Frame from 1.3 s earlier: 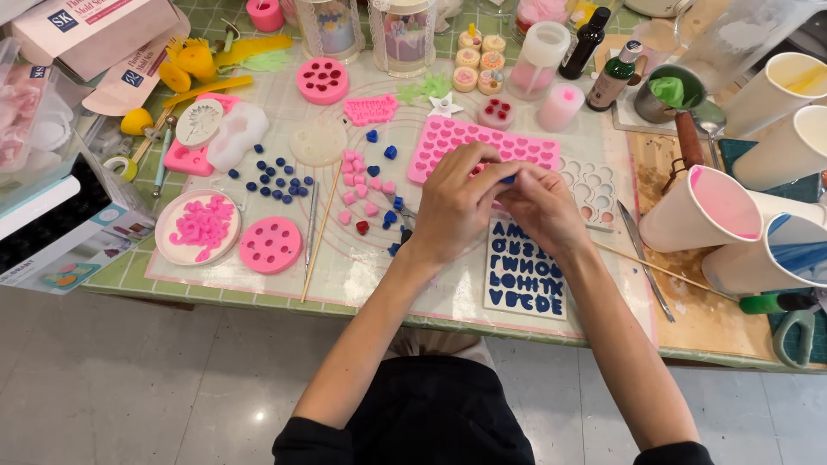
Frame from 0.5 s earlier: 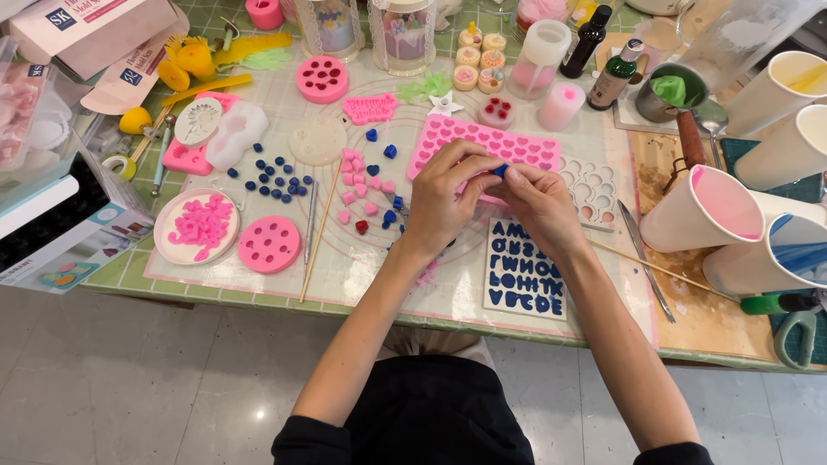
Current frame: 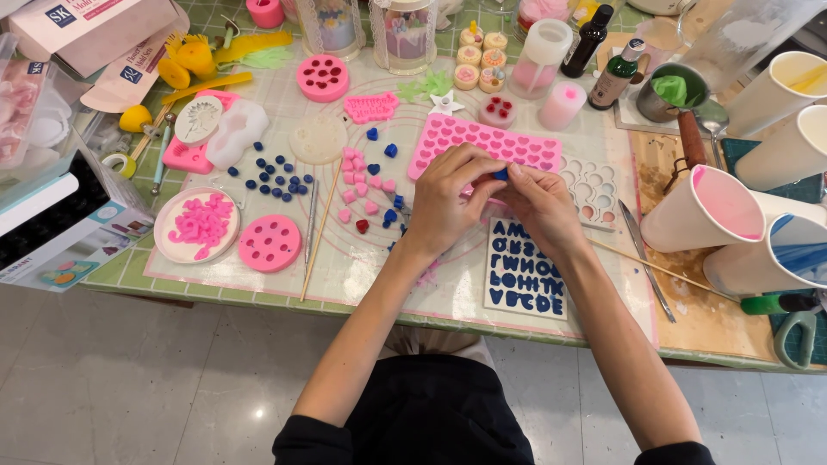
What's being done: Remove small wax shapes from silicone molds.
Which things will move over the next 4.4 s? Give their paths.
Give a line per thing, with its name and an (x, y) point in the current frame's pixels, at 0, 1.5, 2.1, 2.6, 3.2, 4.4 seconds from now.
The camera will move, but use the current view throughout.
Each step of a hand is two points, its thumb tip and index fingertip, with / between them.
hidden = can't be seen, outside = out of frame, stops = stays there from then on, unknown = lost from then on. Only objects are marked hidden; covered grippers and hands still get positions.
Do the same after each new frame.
pink silicone heart mold tray: (486, 150) (485, 162) (485, 162) (496, 166) (482, 165) (491, 161)
blue wax heart: (500, 174) (411, 190) stops
left hand: (502, 183)/(498, 166) (513, 183)/(515, 173) (524, 178)/(516, 175) (450, 137)/(451, 116) (515, 172)/(523, 155) (512, 193)/(512, 169)
right hand: (517, 168)/(494, 173) (546, 163)/(554, 168) (537, 171)/(547, 162) (541, 173)/(531, 163) (537, 176)/(530, 161) (534, 182)/(528, 173)

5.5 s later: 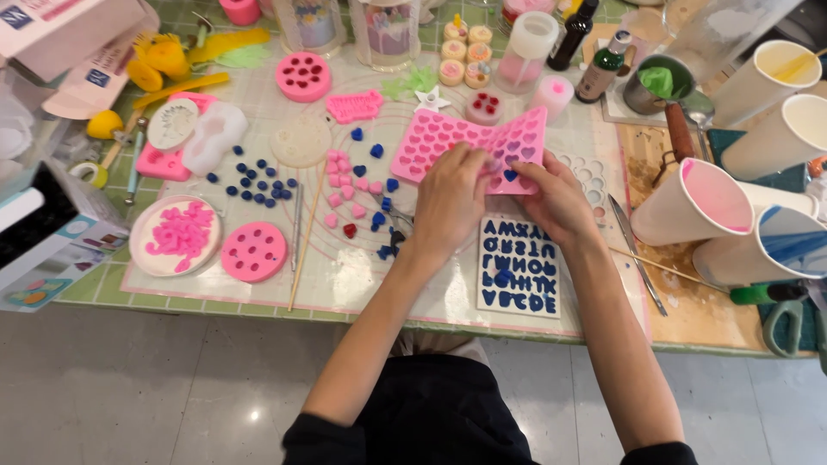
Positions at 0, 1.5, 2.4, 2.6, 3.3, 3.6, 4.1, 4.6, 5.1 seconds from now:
blue wax heart: (503, 276) (445, 218) (457, 200) stops
left hand: (491, 179)/(490, 163) (432, 225)/(433, 197) (440, 199)/(439, 186) (445, 201)/(439, 184) (444, 199)/(442, 185) (444, 197)/(448, 186) (450, 202)/(455, 191) (449, 200)/(460, 198) (449, 198)/(462, 193)
right hand: (519, 163)/(515, 147) (501, 177)/(548, 112) (460, 215)/(456, 185) (463, 209)/(458, 182) (462, 211)/(462, 185) (463, 211)/(459, 182) (467, 205)/(461, 186) (469, 204)/(463, 191) (472, 202)/(466, 174)

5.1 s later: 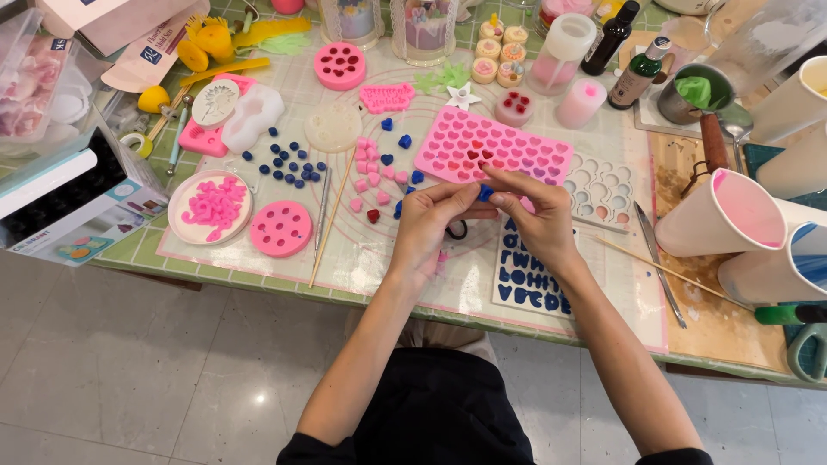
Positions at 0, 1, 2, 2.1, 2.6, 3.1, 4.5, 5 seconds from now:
pink silicone heart mold tray: (494, 152) (494, 152) (494, 152) (494, 152) (494, 152) (504, 170) (509, 165) (499, 161)
blue wax heart: (485, 192) (481, 194) (491, 187) (496, 183) (392, 170) stops
blue wax heart: hidden hidden hidden hidden (534, 204) (534, 204) (535, 185) (523, 186)
left hand: (473, 190)/(485, 186) (467, 185)/(470, 185) (463, 169)/(462, 168) (478, 179)/(475, 154) (412, 170)/(405, 149) (499, 203)/(508, 179) (541, 192)/(544, 172) (526, 198)/(532, 181)
right hand: (494, 196)/(490, 169) (488, 204)/(484, 183) (498, 194)/(499, 180) (504, 190)/(505, 179) (588, 169)/(595, 172) (554, 175)/(566, 158) (556, 179)/(575, 144) (544, 184)/(552, 145)

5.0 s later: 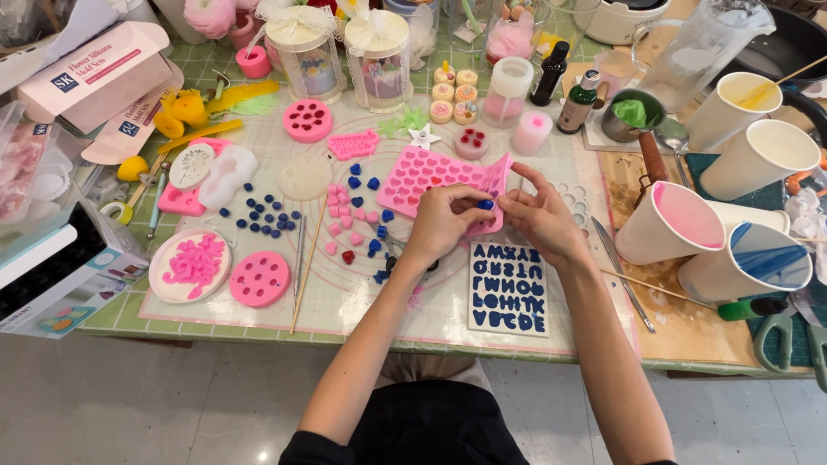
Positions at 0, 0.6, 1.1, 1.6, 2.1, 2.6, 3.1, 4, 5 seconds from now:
pink silicone heart mold tray: (446, 182) (447, 186) (449, 183) (453, 185) (448, 181) (450, 177) (451, 179) (448, 185) (462, 193)
blue wax heart: (486, 204) (443, 175) (449, 188) hidden hidden hidden hidden (315, 191) (313, 228)
blue wax heart: (494, 213) (494, 213) (494, 213) (494, 213) (485, 198) (481, 197) (476, 198) (296, 206) (271, 258)
red wax heart: (348, 257) (348, 257) (348, 257) (348, 257) (348, 257) (348, 257) (348, 257) (348, 257) (313, 223)
left hand: (488, 215)/(491, 198) (429, 176)/(446, 174) (438, 196)/(450, 173) (440, 195)/(452, 178) (498, 205)/(487, 192) (492, 206)/(483, 193) (486, 207)/(483, 197) (315, 167)/(327, 162) (310, 208)/(321, 200)
right hand: (504, 201)/(508, 165) (497, 203)/(515, 175) (508, 205)/(523, 169) (510, 193)/(517, 185) (506, 189)/(510, 186) (507, 192)/(503, 185) (503, 197)/(502, 184) (499, 198)/(512, 193) (517, 192)/(515, 149)

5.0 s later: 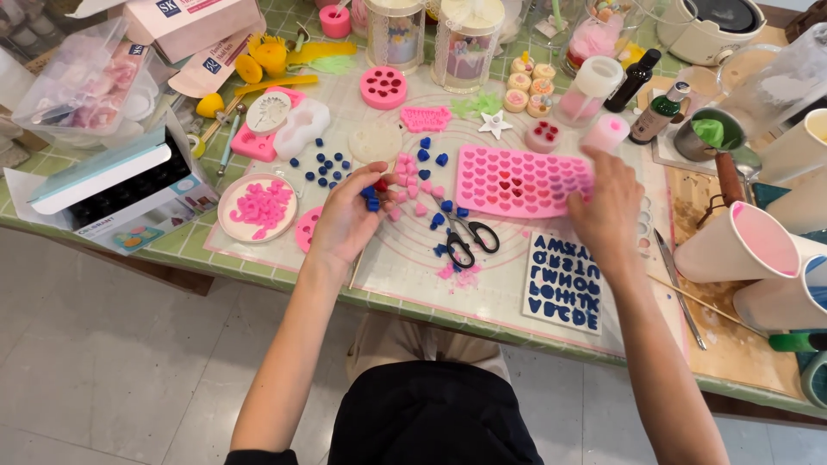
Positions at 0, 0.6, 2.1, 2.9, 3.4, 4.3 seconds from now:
blue wax heart: (463, 212) (470, 211) (483, 205) (475, 196) (482, 201) (484, 206)
left hand: (373, 173)/(384, 167) (411, 221)/(400, 197) (435, 183)/(438, 210) (475, 207)/(471, 189) (479, 214)/(473, 191) (484, 222)/(480, 199)
right hand: (578, 192)/(586, 148) (471, 220)/(474, 200) (494, 204)/(477, 199) (499, 194)/(478, 191) (497, 204)/(480, 200) (500, 205)/(489, 202)

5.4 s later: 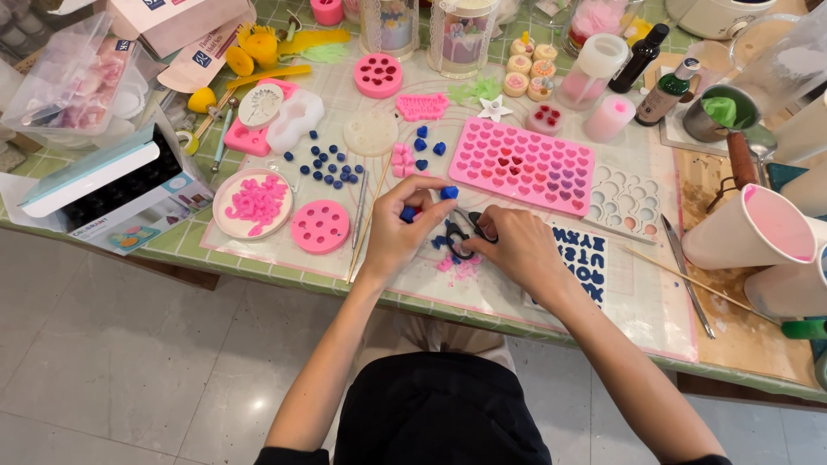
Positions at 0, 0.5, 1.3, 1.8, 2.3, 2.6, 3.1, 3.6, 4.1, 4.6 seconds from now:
small black-handled scissors: (467, 231) (491, 236) (492, 220) (498, 235) (492, 229) (492, 226) (499, 229) (513, 233) (497, 229) (478, 235)
blue wax heart: (448, 192) (441, 201) (448, 169) (463, 194) (463, 196) (465, 196) (465, 197) (464, 192) (448, 198) (442, 197)
red wax heart: hidden (411, 228) (420, 219) (427, 212) (428, 211) (429, 210) (431, 209) hidden hidden hidden
left hand: (451, 208)/(448, 189) (444, 214)/(438, 198) (452, 179)/(445, 165) (468, 209)/(455, 191) (469, 207)/(454, 194) (470, 209)/(456, 195) (473, 211)/(458, 195) (458, 201)/(459, 187) (437, 203)/(441, 193) (431, 204)/(437, 192)
right hand: (464, 249)/(485, 234) (516, 246)/(513, 238) (496, 240)/(515, 225) (482, 258)/(498, 250) (480, 259)/(506, 248) (481, 257)/(516, 248) (496, 254)/(527, 254) (504, 255)/(531, 257) (505, 247)/(519, 238) (483, 251)/(502, 244)

